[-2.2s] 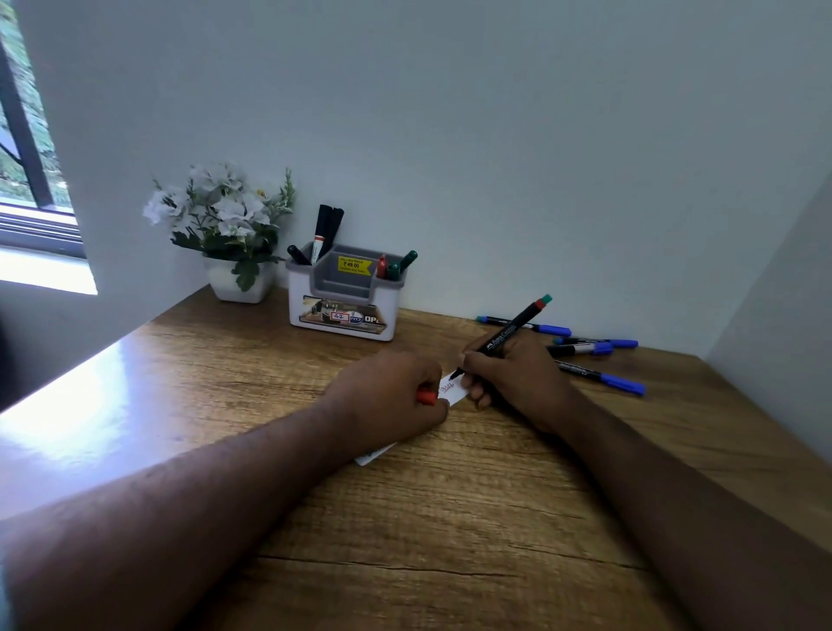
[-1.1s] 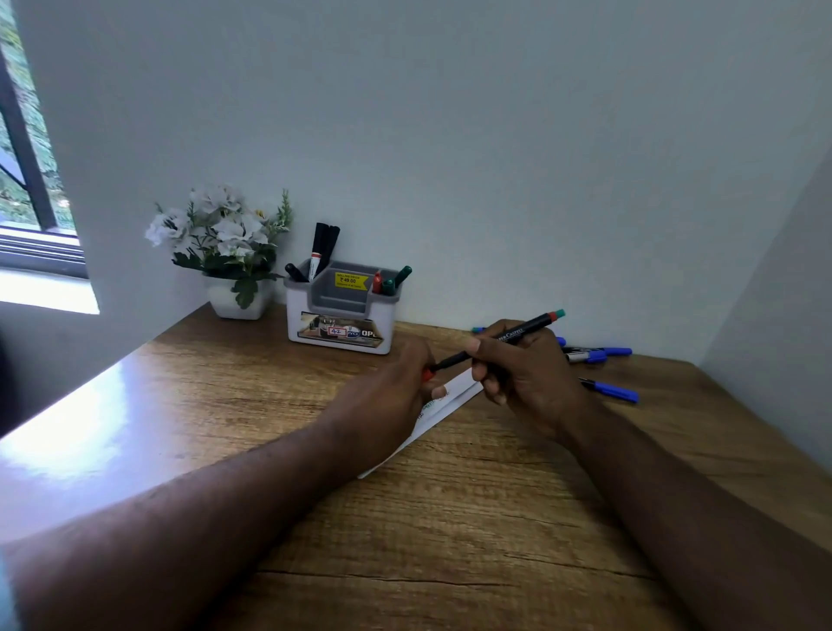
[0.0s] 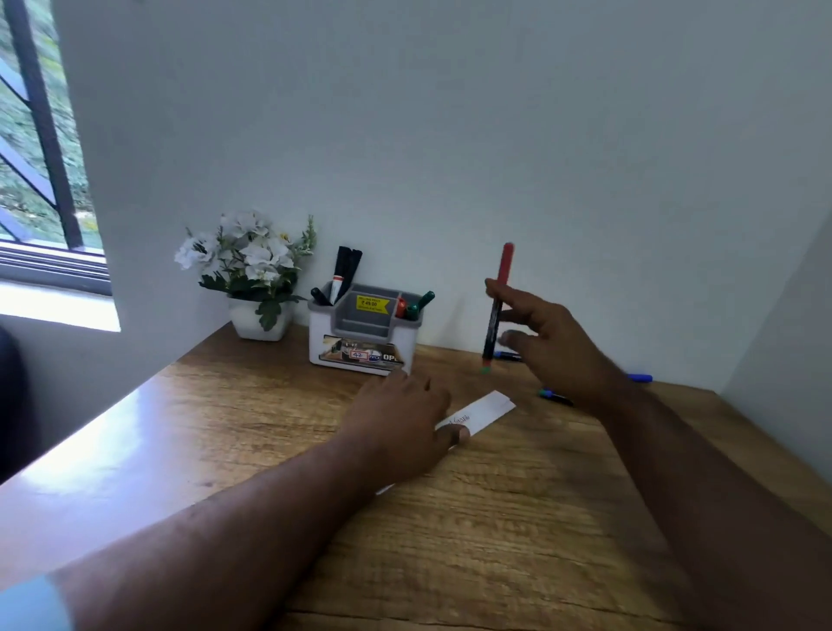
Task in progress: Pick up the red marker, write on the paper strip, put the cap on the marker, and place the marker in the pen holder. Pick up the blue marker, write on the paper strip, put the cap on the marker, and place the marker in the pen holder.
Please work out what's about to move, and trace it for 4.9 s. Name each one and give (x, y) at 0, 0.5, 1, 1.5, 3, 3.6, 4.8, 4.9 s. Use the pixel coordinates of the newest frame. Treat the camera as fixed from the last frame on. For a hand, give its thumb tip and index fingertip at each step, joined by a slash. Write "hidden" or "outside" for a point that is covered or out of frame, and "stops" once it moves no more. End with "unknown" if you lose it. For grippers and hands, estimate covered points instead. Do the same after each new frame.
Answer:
red-capped black marker: (498, 306) (436, 251) (426, 278) stops
slim blue marker with white label: (510, 356) (510, 356) (510, 356) (501, 372) (688, 427) (693, 446) (658, 439) (657, 441)
white paper strip: (458, 427) (473, 441) (472, 456) (469, 455) (513, 449) stops
left hand: (466, 424)/(448, 397) (483, 428)/(466, 424) (480, 425)/(472, 431) (464, 411)/(473, 399) (504, 452)/(521, 427) (503, 453)/(518, 429) (504, 450)/(520, 423) (504, 448)/(520, 422)
right hand: (501, 335)/(484, 281) (442, 257)/(457, 198) (495, 323)/(479, 314) (497, 370)/(493, 362) (535, 405)/(529, 422) (529, 410)/(527, 429) (537, 408)/(534, 424) (536, 407)/(533, 424)

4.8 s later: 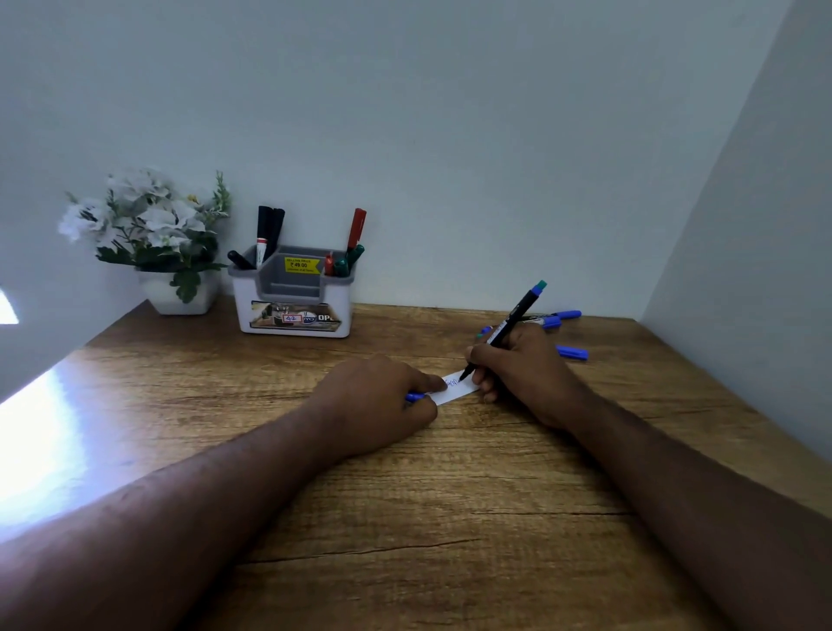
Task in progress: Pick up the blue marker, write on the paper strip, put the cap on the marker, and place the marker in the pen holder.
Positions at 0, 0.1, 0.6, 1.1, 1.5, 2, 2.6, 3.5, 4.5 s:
slim blue marker with white label: (504, 329) (505, 329) (511, 328) (512, 328) (497, 327) (452, 347) (432, 359) (411, 307) (278, 265)
left hand: (439, 390)/(455, 365) (438, 388)/(455, 363) (437, 389)/(453, 366) (445, 369)/(445, 372) (430, 361)/(425, 351) (423, 368)/(412, 365) (406, 378)/(398, 361) (346, 292)/(350, 267) (270, 304)/(284, 294)
right hand: (470, 348)/(468, 364) (469, 348)/(468, 364) (477, 345)/(473, 360) (472, 341)/(469, 359) (464, 331)/(459, 338) (419, 356)/(417, 352) (394, 353)/(403, 369) (392, 312)/(368, 293) (291, 264)/(272, 207)

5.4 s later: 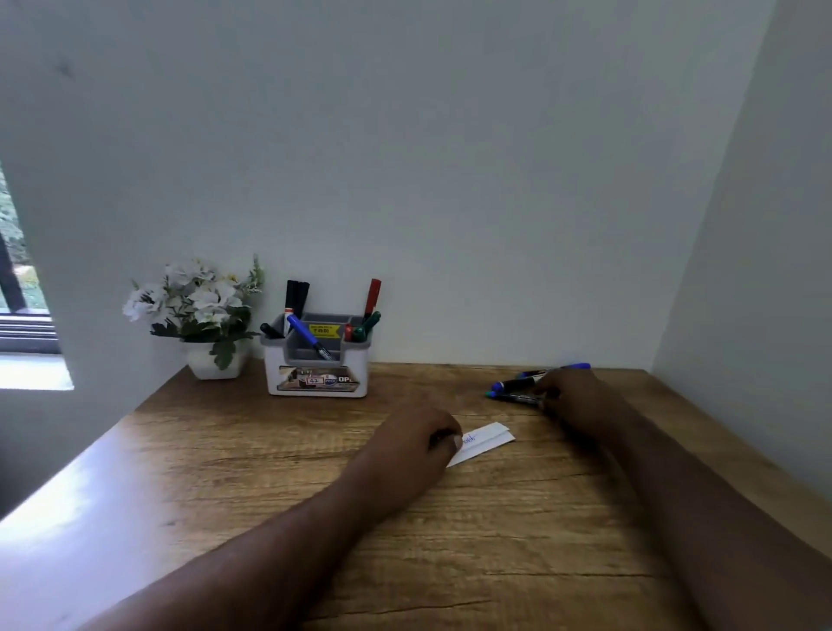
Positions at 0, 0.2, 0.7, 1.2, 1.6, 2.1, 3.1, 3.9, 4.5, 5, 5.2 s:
slim blue-capped black marker: (530, 399) (491, 361) (490, 388) (548, 367) (534, 381) (519, 392) (521, 391) (523, 388) (529, 387) (551, 381) (542, 375)
white paper strip: (469, 446) (469, 446) (469, 446) (469, 446) (469, 446) (445, 453) (446, 457) stops
left hand: (459, 429)/(468, 426) (452, 414)/(455, 396) (446, 406)/(458, 394) (434, 397)/(448, 410) (447, 408)/(458, 417) (447, 411)/(458, 428) (447, 416)/(466, 400) (446, 417)/(463, 406) stops
right hand: (542, 402)/(532, 391) (497, 374)/(494, 373) (459, 379)/(467, 401) (520, 356)/(490, 366) (496, 401)/(495, 410) (487, 409)/(485, 427) (489, 411)/(490, 427) (493, 406)/(493, 423) (502, 406)/(498, 422) (511, 384)/(501, 400) (513, 363)/(493, 379)

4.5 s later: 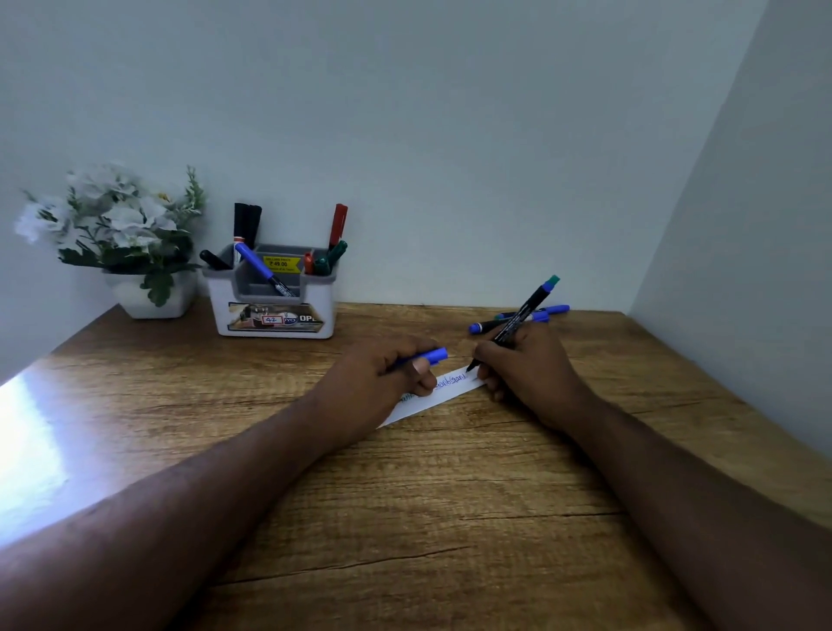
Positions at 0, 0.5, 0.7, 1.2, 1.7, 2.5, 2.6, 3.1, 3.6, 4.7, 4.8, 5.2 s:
slim blue-capped black marker: (515, 321) (539, 314) (532, 305) (517, 307) (491, 307) (463, 317) (456, 314) (396, 239) (265, 220) (282, 273) stops
thick blue permanent marker: (501, 324) (501, 324) (501, 324) (501, 324) (501, 324) (501, 324) (501, 324) (501, 324) (501, 324) (481, 304) (467, 295) (461, 329)
white paper strip: (422, 398) (423, 401) (423, 401) (423, 401) (423, 401) (423, 401) (423, 401) (422, 386) (358, 370) (411, 381) (404, 382) (390, 401)
left hand: (421, 356)/(439, 343) (422, 352)/(438, 339) (419, 351)/(436, 341) (419, 353)/(432, 345) (435, 365)/(433, 344) (422, 365)/(433, 375) (421, 370)/(438, 379) (425, 377)/(428, 382) (377, 364)/(376, 373) (403, 377)/(409, 373) (407, 378)/(416, 361) (424, 366)/(427, 348)
right hand: (481, 346)/(476, 363) (492, 321)/(480, 339) (496, 297)/(474, 315) (486, 297)/(457, 326) (470, 291)/(454, 323) (430, 320)/(408, 344) (418, 326)/(411, 360) (409, 248)/(402, 188) (280, 209)/(313, 173) (476, 309)/(472, 305) (469, 283)/(488, 277) (450, 311)/(448, 330)

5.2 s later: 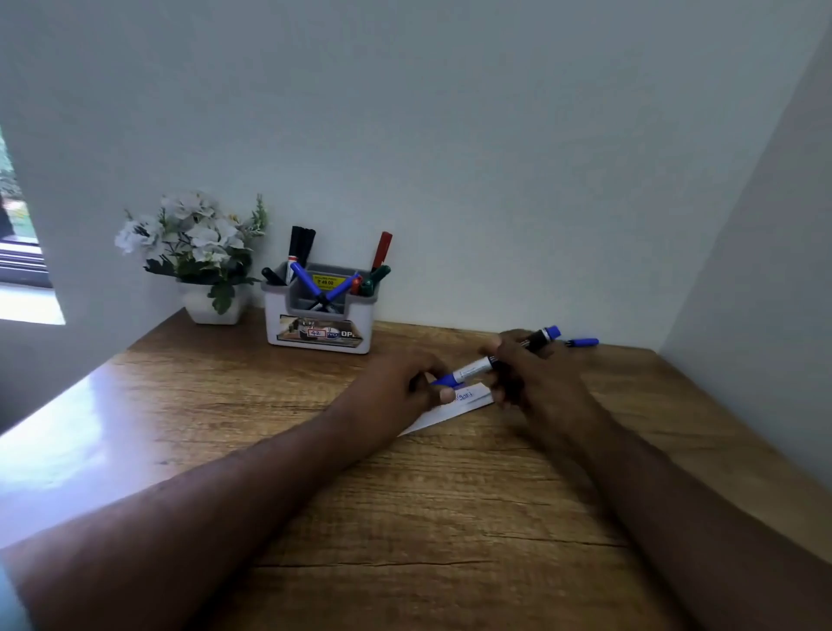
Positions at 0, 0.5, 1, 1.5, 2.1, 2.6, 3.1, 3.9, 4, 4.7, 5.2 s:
thick blue permanent marker: (499, 358) (559, 350) (473, 361) (464, 370) (470, 365) (470, 366) (473, 362) (475, 361) (464, 368) (471, 361) (501, 342)
white paper strip: (439, 412) (439, 412) (397, 415) (388, 419) (390, 417) (391, 417) (393, 417) (394, 419) (394, 420) (397, 420) (413, 415)
left hand: (456, 388)/(459, 371) (422, 352)/(433, 368) (397, 339)/(404, 338) (395, 340)/(401, 340) (397, 341)/(402, 340) (400, 342)/(404, 341) (402, 341)/(405, 342) (404, 343)/(407, 343) (405, 343)/(408, 342) (408, 352)/(409, 346) (428, 385)/(418, 365)
right hand: (484, 339)/(481, 356) (514, 333)/(501, 345) (435, 374)/(435, 387) (426, 385)/(425, 394) (432, 383)/(431, 394) (434, 381)/(433, 389) (437, 377)/(436, 387) (440, 377)/(439, 388) (431, 384)/(428, 398) (438, 374)/(436, 385) (462, 348)/(467, 347)

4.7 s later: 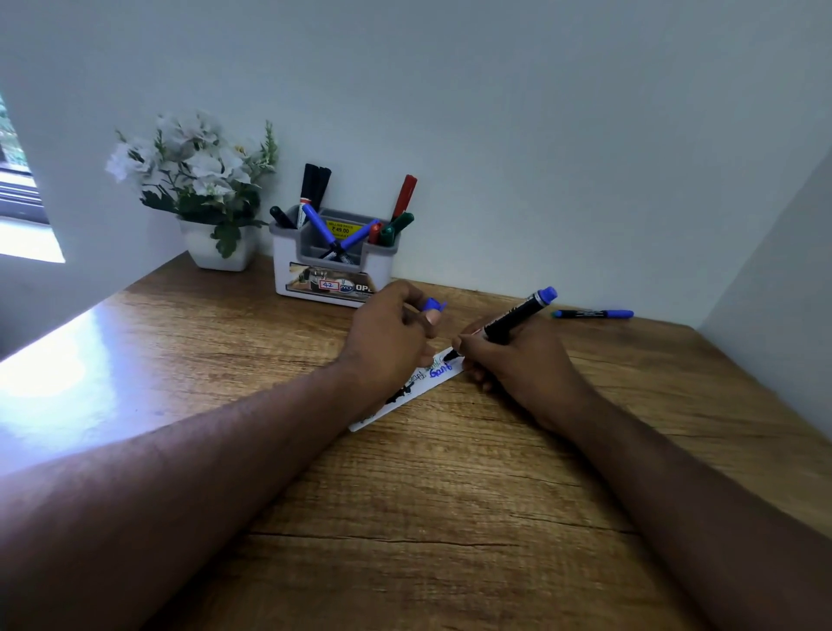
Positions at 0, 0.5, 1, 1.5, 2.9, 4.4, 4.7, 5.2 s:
thick blue permanent marker: (502, 324) (540, 304) (496, 318) (510, 302) (370, 181) (359, 226) stops
slim blue-capped black marker: (593, 314) (593, 314) (593, 314) (593, 314) (593, 314) (499, 296) (521, 301) (536, 306)
white paper strip: (419, 384) (438, 378) (438, 378) (438, 378) (424, 349) (450, 360) stops
left hand: (429, 310)/(430, 304) (449, 347)/(440, 325) (451, 350)/(460, 327) (471, 348)/(476, 344) (434, 328)/(435, 335) (457, 315)/(470, 306) (463, 310)/(461, 343) (429, 301)/(458, 301)
right hand: (461, 337)/(459, 349) (490, 309)/(497, 308) (463, 316)/(465, 328) (472, 300)/(472, 330) (376, 171)/(397, 141) (495, 266)/(504, 288) (481, 286)/(459, 318) (500, 311)/(496, 319)

